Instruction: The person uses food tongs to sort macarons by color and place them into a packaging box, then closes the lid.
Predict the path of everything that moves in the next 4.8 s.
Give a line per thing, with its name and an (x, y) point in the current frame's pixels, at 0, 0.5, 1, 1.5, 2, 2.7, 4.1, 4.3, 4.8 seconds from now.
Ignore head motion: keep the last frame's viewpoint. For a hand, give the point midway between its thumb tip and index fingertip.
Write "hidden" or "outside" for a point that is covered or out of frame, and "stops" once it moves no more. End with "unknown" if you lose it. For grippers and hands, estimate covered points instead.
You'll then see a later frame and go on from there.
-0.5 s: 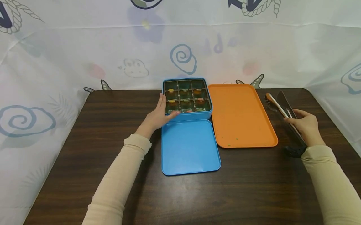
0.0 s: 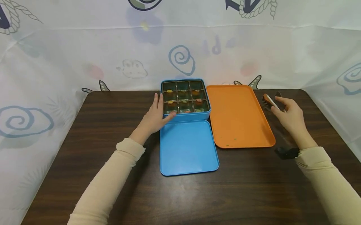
blue square box lid: (188, 148) (188, 148) (188, 148) (188, 148) (189, 130) (188, 96) (185, 94) stops
left hand: (164, 104) (164, 126) (159, 145) (152, 148) (150, 133) (155, 101) (159, 95) stops
right hand: (268, 102) (222, 130) (210, 150) (212, 152) (211, 134) (211, 97) (202, 90) stops

